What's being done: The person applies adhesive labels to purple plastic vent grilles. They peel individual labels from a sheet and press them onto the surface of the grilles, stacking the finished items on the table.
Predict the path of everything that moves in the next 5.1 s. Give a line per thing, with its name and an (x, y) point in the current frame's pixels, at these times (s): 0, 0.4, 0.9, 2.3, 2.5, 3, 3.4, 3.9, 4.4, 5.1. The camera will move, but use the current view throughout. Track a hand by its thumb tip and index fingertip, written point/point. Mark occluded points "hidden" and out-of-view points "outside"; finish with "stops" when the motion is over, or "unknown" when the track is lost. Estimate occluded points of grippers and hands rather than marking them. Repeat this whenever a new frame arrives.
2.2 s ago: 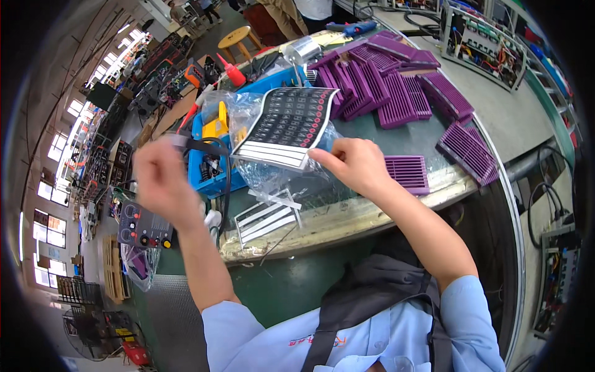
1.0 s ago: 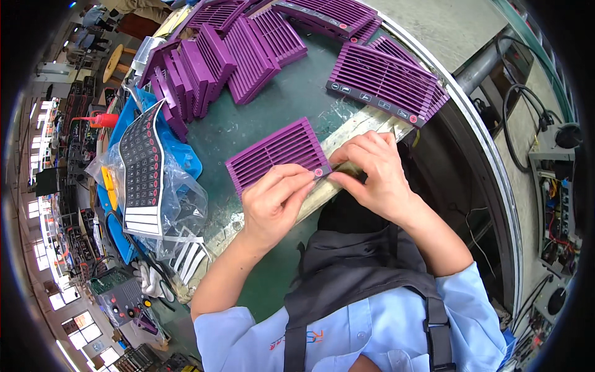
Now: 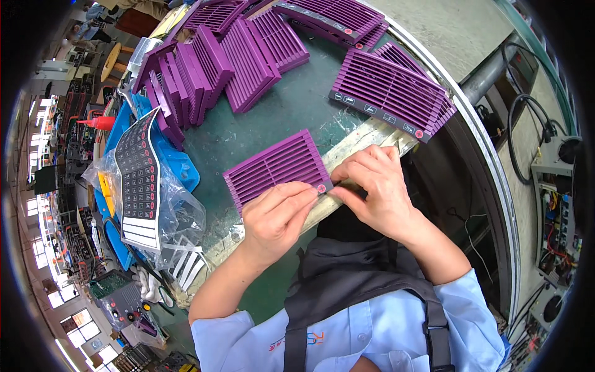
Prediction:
black label strip with icons: (311, 193) (311, 192) (312, 191) (299, 199) (298, 195) (303, 196) (305, 197) (306, 197) (308, 195) (310, 193)
left hand: (309, 199)/(313, 192) (310, 199)/(314, 192) (310, 198)/(314, 191) (297, 204)/(292, 196) (293, 198)/(286, 207) (298, 200)/(290, 207) (297, 202)/(289, 210) (297, 202)/(289, 210) (301, 199)/(289, 208) (302, 197)/(290, 203)

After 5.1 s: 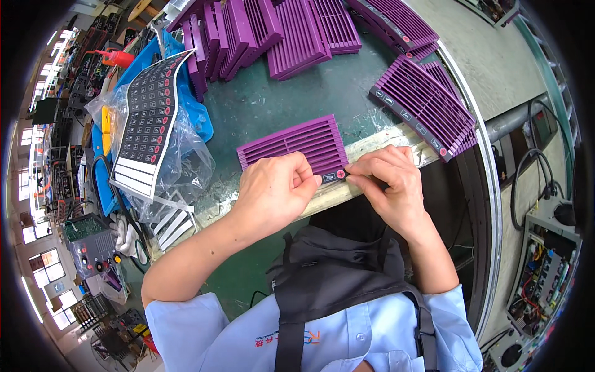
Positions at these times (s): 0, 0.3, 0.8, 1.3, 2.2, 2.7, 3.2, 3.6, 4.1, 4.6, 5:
purple vent grille: (293, 153) (293, 153) (293, 153) (297, 153) (297, 154) (296, 154) (296, 154) (293, 156) (388, 104) (385, 110) (385, 110)
purple vent grille: (297, 37) (297, 37) (297, 37) (297, 37) (297, 37) (297, 37) (297, 37) (297, 37) (297, 37) (300, 29) (306, 165)
black label strip with icons: (324, 178) (324, 178) (325, 179) (288, 186) (287, 184) (288, 184) (291, 184) (288, 189) (367, 127) stops
left hand: (316, 180)/(301, 183) (317, 179)/(302, 181) (319, 179)/(301, 183) (278, 182)/(276, 177) (263, 184)/(253, 176) (263, 184)/(255, 176) (264, 182)/(255, 175) (238, 178)/(238, 180) (251, 316)/(220, 326) (275, 273)/(269, 272) (283, 210)/(263, 158)
right hand: (353, 178)/(352, 170) (354, 177)/(353, 168) (355, 177)/(354, 168) (338, 180)/(339, 177) (342, 182)/(339, 177) (343, 182)/(339, 177) unknown

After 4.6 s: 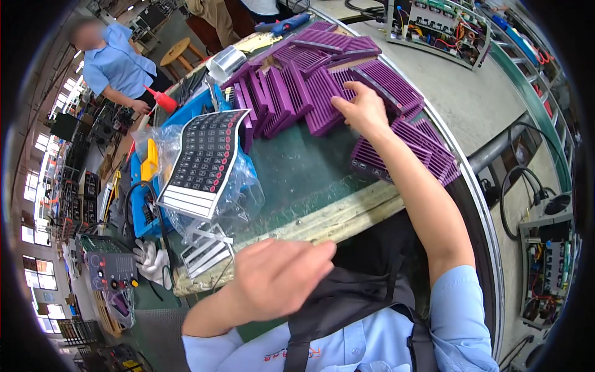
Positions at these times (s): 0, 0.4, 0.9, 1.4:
purple vent grille: (324, 100) (334, 204) (308, 207) (306, 207)
sheet of black labels: (204, 160) (204, 160) (201, 163) (221, 178)
left hand: (322, 268)/(323, 258) (316, 238)/(307, 193) (208, 210)/(205, 197) (253, 230)/(245, 214)
right hand: (335, 100)/(349, 86) (353, 170)/(344, 164) (324, 230)/(314, 187) (262, 211)/(257, 208)

